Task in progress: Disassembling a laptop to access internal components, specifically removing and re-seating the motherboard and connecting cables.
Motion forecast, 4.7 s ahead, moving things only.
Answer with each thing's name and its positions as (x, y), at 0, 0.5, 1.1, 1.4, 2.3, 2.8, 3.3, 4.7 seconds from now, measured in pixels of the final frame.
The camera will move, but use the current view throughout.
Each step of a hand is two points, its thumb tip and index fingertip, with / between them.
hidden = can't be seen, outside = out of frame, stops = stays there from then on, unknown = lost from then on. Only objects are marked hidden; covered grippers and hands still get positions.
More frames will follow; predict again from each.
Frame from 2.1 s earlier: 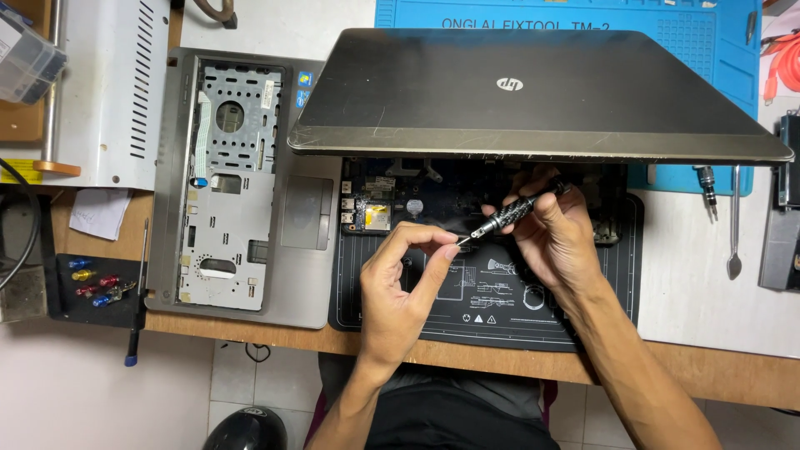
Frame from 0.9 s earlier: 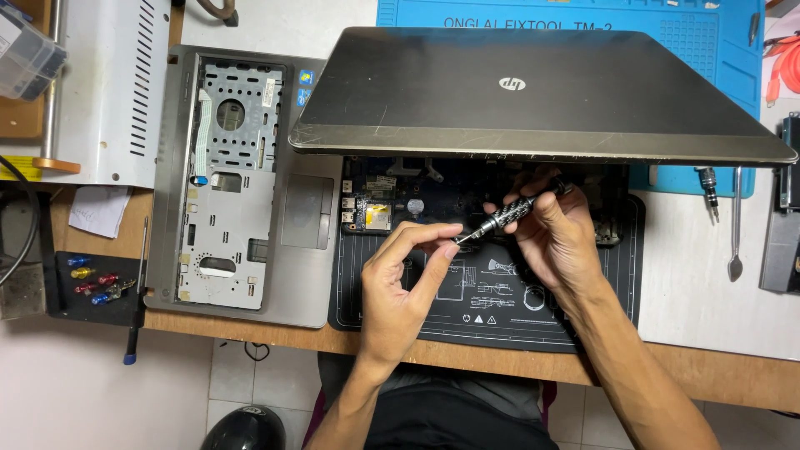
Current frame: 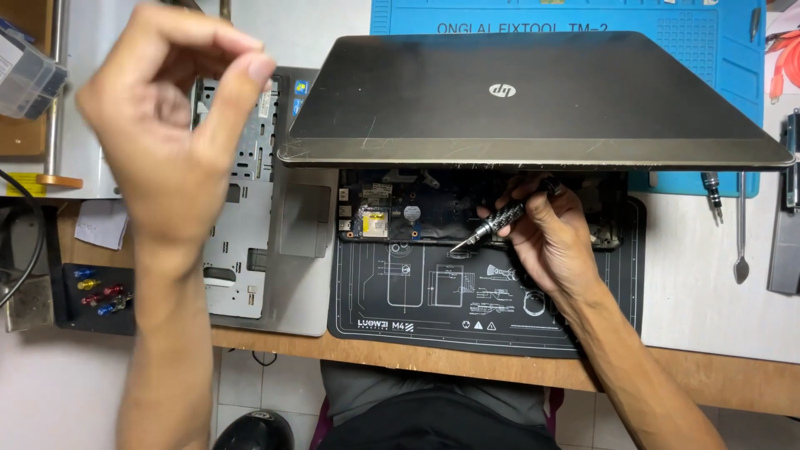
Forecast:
black patterned precision screwdriver: (502, 220) (497, 229) (496, 234) (496, 234) (497, 232) (495, 233) (494, 232) (479, 207)
left hand: (260, 45)/(245, 50) outside outside outside outside outside outside unknown
right hand: (538, 198)/(514, 196) (532, 210)/(506, 217) (530, 214)/(506, 224) (530, 214)/(508, 222) (532, 212)/(506, 224) (529, 212)/(505, 222) (530, 211)/(504, 224) (485, 208)/(489, 192)

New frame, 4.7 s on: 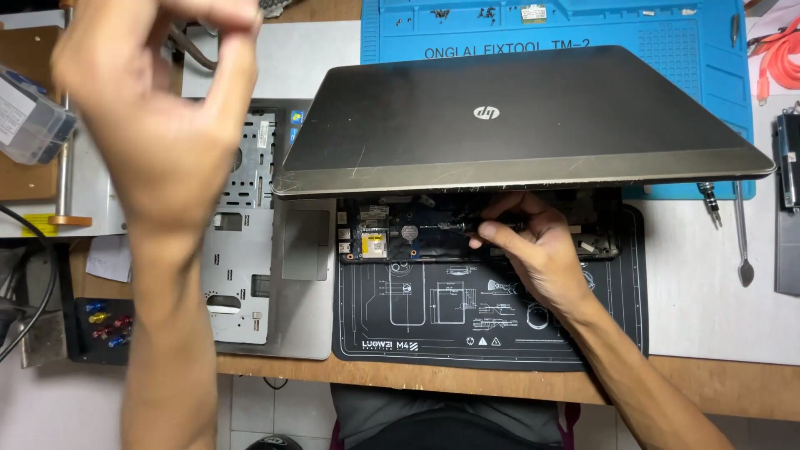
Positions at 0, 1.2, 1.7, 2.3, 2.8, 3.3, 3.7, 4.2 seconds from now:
black patterned precision screwdriver: (475, 226) (432, 244) (447, 247) (450, 214) (459, 134) (502, 85) outside outside
dark gray HP laptop with hinged screen: (482, 157) (482, 157) (479, 119) (475, 85) stops
right hand: (481, 227)/(484, 211) (444, 258)/(437, 232) (447, 258)/(447, 245) (446, 234)/(442, 209) (448, 149)/(461, 136) (483, 112)/(494, 77) (574, 10)/outside outside

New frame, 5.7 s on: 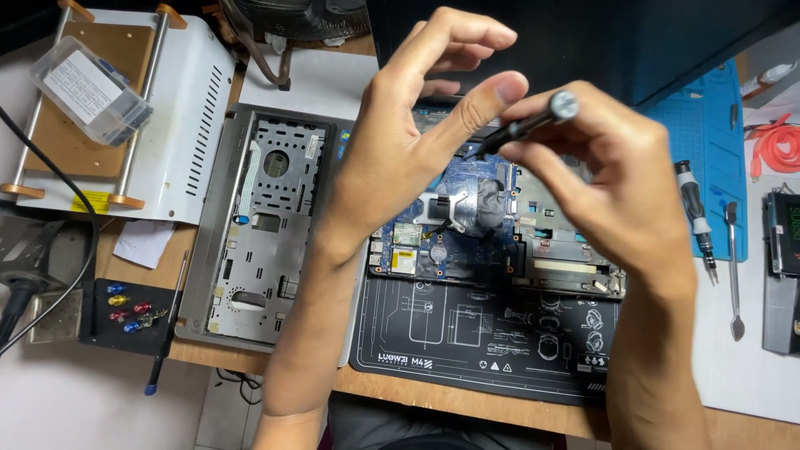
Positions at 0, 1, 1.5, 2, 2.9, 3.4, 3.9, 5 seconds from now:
black patterned precision screwdriver: (519, 127) (424, 146) (433, 136) (385, 180) (392, 182) (390, 185) (337, 251) (386, 173)
left hand: (518, 88)/(512, 51) (428, 144)/(396, 148) (420, 140)/(406, 136) (383, 113)/(376, 120) (407, 129)/(391, 122) (411, 130)/(394, 118) (411, 126)/(393, 115) (365, 44)/(346, 69)
right hand: (504, 150)/(510, 120) (411, 163)/(414, 163) (418, 153)/(414, 138) (385, 199)/(388, 163) (390, 195)/(393, 183) (388, 197)/(389, 186) (365, 220)/(360, 205) (386, 194)/(392, 159)

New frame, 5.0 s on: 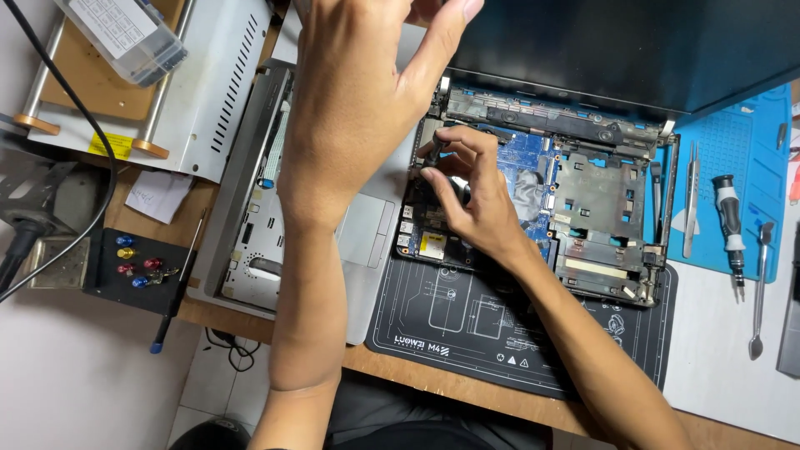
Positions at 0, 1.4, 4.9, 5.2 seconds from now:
black patterned precision screwdriver: (434, 150) (432, 164) (520, 69) (592, 132)
left hand: outside/(436, 24) (494, 43)/(474, 42) (487, 95)/(482, 104) (551, 148)/(565, 127)
right hand: (428, 172)/(444, 135) (439, 172)/(452, 156) unknown

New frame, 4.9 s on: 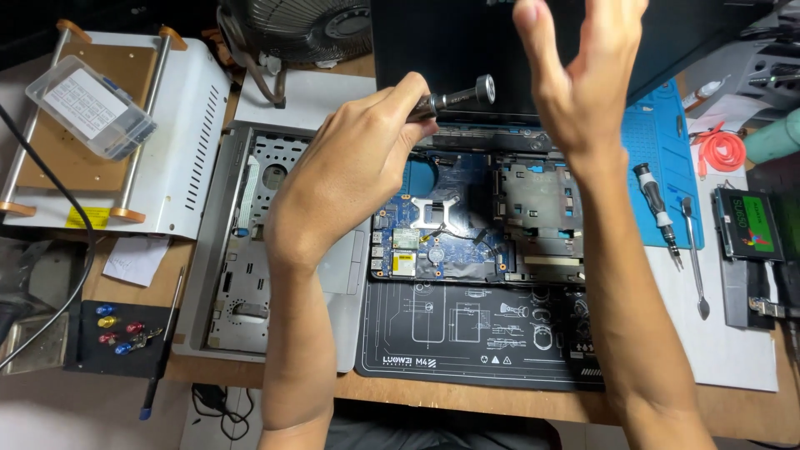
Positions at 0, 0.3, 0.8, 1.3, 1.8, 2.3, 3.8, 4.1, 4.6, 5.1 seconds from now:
black patterned precision screwdriver: (440, 104) (514, 144) (533, 200) (532, 193) (537, 192) (524, 196) (534, 191) (533, 193) (532, 200) (473, 212)
left hand: (419, 127)/(416, 134) (484, 162)/(492, 144) (509, 212)/(516, 180) (499, 204)/(492, 199) (497, 206)/(496, 196) (484, 201)/(485, 188) (477, 198)/(480, 200) (477, 198)/(480, 201) (487, 203)/(477, 191) (429, 288)/(417, 266)

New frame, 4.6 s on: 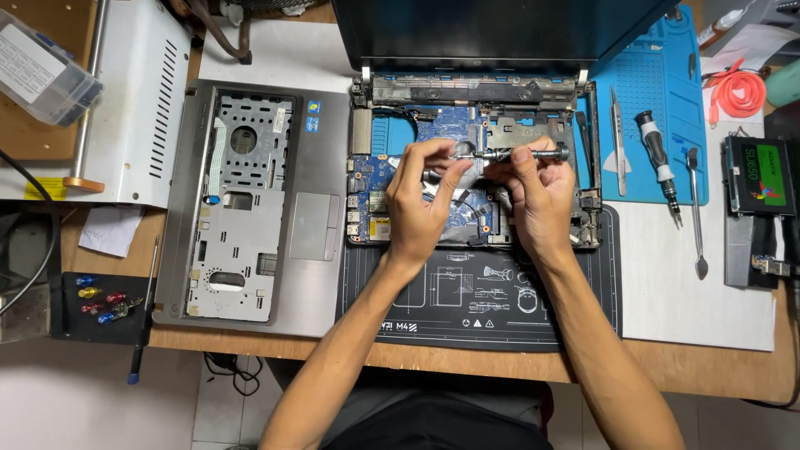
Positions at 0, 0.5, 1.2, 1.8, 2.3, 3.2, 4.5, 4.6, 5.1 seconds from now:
black patterned precision screwdriver: (515, 155) (446, 170) (372, 193) (377, 186) (375, 191) (372, 195) (374, 191) stops
left hand: (461, 159)/(451, 146) (404, 252)/(390, 229) (423, 258)/(394, 219) (423, 256)/(392, 220) (419, 254)/(392, 218) (421, 254)/(395, 224) (417, 255)/(394, 222) (414, 255)/(395, 220) (406, 255)/(395, 227)
right hand: (517, 146)/(516, 155) (443, 181)/(452, 138) (378, 207)/(377, 180) (377, 205)/(381, 181) (377, 202)/(383, 176) (376, 212)/(370, 186) (380, 204)/(380, 175) (386, 204)/(390, 175) (379, 207)/(382, 176)

